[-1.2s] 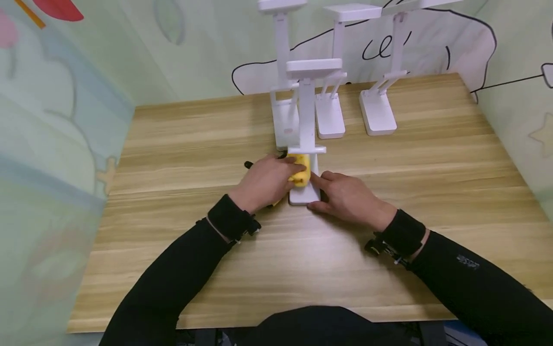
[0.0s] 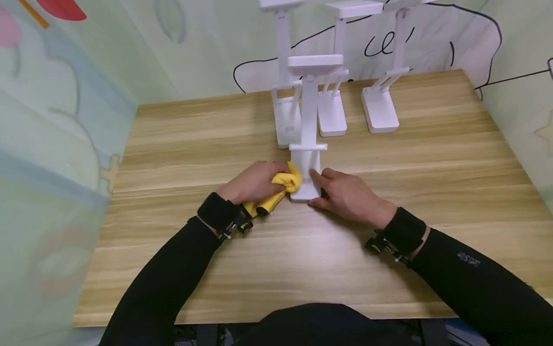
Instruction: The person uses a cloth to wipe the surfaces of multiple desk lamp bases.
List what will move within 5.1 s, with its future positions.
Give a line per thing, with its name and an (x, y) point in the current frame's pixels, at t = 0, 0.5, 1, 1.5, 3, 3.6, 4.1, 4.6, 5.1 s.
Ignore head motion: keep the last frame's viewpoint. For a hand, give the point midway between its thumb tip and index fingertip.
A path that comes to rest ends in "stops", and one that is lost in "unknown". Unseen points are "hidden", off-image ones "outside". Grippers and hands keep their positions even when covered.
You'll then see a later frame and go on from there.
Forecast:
yellow cloth: (276, 187) (274, 203) (295, 190) (295, 189) (270, 177) (274, 179) (248, 189) (272, 194) (320, 194)
left hand: (294, 183) (283, 204) (314, 203) (305, 194) (288, 175) (286, 180) (265, 182) (283, 180) (328, 192)

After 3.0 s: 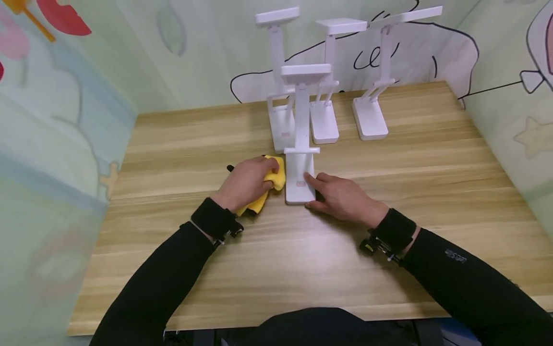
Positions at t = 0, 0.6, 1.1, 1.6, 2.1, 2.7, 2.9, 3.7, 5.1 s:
yellow cloth: (266, 182) (270, 183) (245, 193) (267, 197) (313, 196) (351, 180) (345, 181) (338, 177) (327, 171)
white folding desk lamp: (302, 138) (302, 138) (302, 138) (302, 138) (302, 138) (299, 142) (296, 143) (250, 145) (228, 94)
left hand: (283, 179) (281, 184) (261, 186) (278, 184) (321, 194) (317, 194) (314, 195) (279, 195) (256, 146)
right hand: (312, 190) (311, 192) (311, 192) (306, 191) (315, 196) (358, 177) (353, 181) (348, 181) (335, 169)

